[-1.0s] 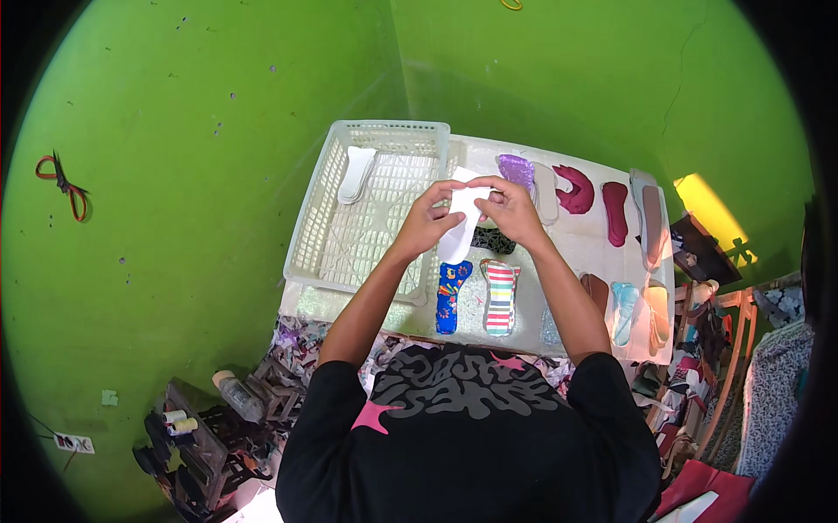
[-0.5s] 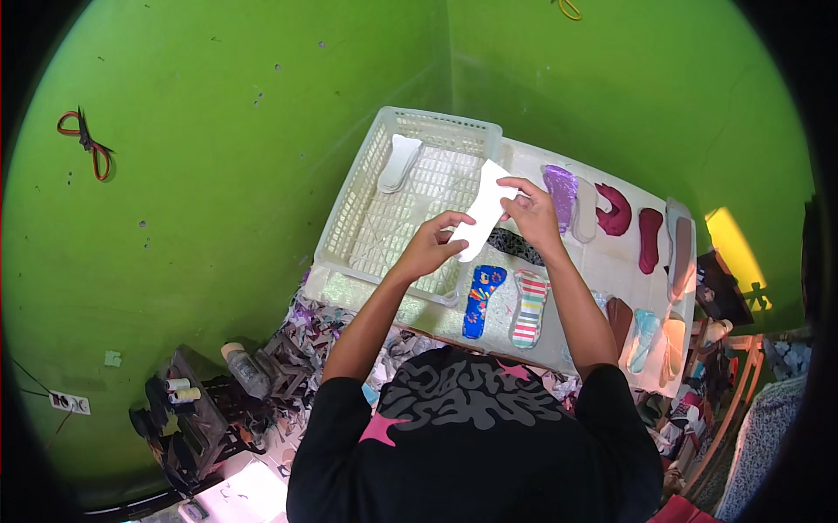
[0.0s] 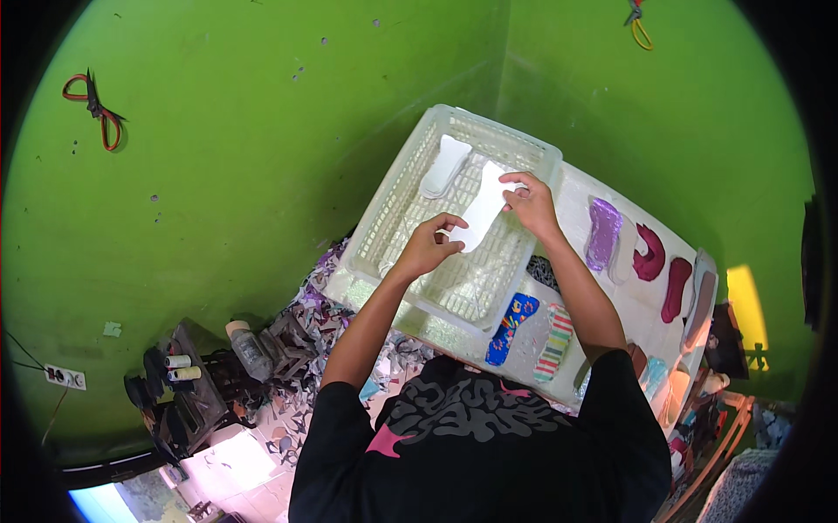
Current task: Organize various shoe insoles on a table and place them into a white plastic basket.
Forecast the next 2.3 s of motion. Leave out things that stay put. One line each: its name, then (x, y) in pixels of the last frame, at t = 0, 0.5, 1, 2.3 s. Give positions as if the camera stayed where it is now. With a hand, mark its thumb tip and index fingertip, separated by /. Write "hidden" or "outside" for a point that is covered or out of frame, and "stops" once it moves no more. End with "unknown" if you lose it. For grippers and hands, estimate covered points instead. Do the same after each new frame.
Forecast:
white shoe insole: (483, 209) (442, 167) (442, 166) (456, 167)
left hand: (461, 249)/(464, 229) (436, 204)/(437, 194) (444, 209)/(436, 198) (467, 210)/(465, 192)
right hand: (506, 196)/(499, 182) (469, 164)/(463, 156) (464, 166)/(458, 151) (585, 248)/(584, 223)

